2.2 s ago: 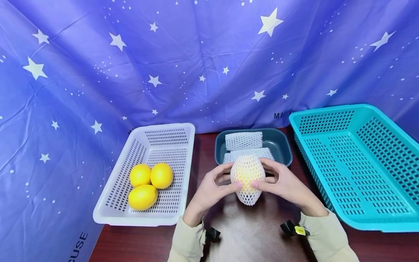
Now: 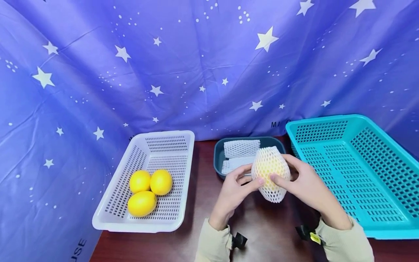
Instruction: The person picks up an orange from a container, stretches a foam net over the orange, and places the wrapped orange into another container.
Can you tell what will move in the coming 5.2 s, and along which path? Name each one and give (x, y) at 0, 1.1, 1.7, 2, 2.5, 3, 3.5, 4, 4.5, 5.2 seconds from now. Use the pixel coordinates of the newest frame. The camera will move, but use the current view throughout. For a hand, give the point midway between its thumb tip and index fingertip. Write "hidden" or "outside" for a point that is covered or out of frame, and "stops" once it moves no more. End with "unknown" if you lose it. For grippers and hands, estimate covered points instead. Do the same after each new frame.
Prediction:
orange wrapped in white foam net: (271, 172) (303, 170) (322, 169) (337, 162) (340, 149) (327, 143) (317, 149) (312, 146) (311, 147) (314, 148)
left hand: (268, 173) (298, 172) (316, 180) (319, 183) (323, 187) (324, 187) (323, 185) (323, 185) (323, 186) (310, 188)
right hand: (278, 166) (310, 161) (330, 161) (344, 155) (349, 142) (336, 137) (324, 144) (323, 142) (326, 142) (306, 160)

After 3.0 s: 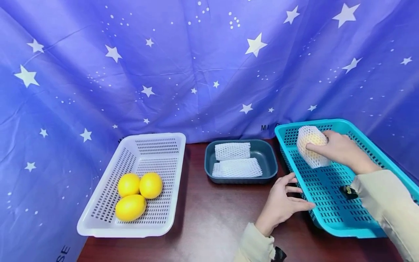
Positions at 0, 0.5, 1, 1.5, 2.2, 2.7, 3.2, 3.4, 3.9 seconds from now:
orange wrapped in white foam net: (313, 146) (304, 151) (300, 148) (298, 149) (302, 150) stops
left hand: (311, 188) (310, 186) (310, 186) (310, 187) (298, 189) (277, 186) (254, 194) (252, 195) (250, 197)
right hand: (322, 140) (311, 146) (310, 144) (312, 145) (294, 162) (281, 174) (271, 189) (269, 190) (266, 193)

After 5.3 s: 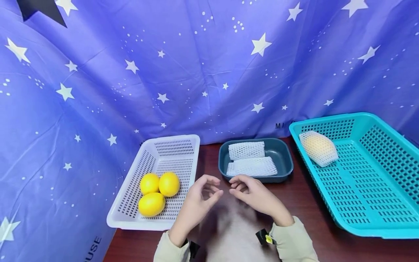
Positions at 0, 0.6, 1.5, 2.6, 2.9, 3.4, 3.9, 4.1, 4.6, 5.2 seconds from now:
left hand: (227, 188) (205, 174) (180, 168) (171, 173) (176, 179) (182, 182) (181, 183) (180, 183) (179, 181) (180, 174)
right hand: (235, 188) (208, 190) (190, 199) stops

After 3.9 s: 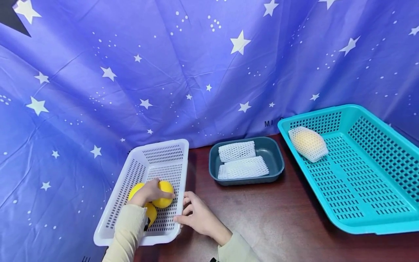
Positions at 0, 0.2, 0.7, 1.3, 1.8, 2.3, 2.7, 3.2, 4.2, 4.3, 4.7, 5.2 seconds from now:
orange: (162, 194) (162, 194) (160, 192) (160, 185) (161, 180) (174, 183) (181, 186) (187, 186) (213, 192) (216, 193) (225, 199) (234, 203)
left hand: (171, 190) (171, 190) (170, 189) (170, 181) (173, 175) (188, 177) (194, 182) (200, 183) (227, 193) (230, 193) (240, 200) (249, 204)
right hand: (181, 208) (181, 208) (181, 208) (181, 206) (184, 201) (193, 181) (193, 181) (197, 182) (224, 190) (227, 191) (236, 198) (246, 200)

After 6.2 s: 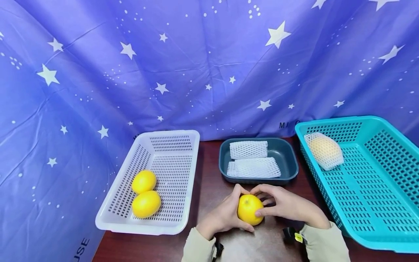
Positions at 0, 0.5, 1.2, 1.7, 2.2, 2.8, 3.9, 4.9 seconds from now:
right hand: (258, 204) (258, 204) (266, 179) (261, 166) (263, 166) (262, 169) (264, 166) (267, 162)

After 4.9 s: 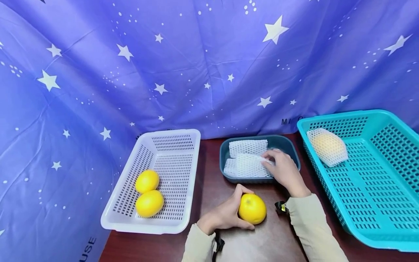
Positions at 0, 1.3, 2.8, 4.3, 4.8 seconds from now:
white foam net sleeve: (253, 165) (254, 160) (238, 163) (248, 207) (261, 213)
left hand: (259, 211) (262, 212) (246, 181) (244, 180) (249, 191)
right hand: (268, 161) (275, 159) (261, 170) (257, 189) (255, 186)

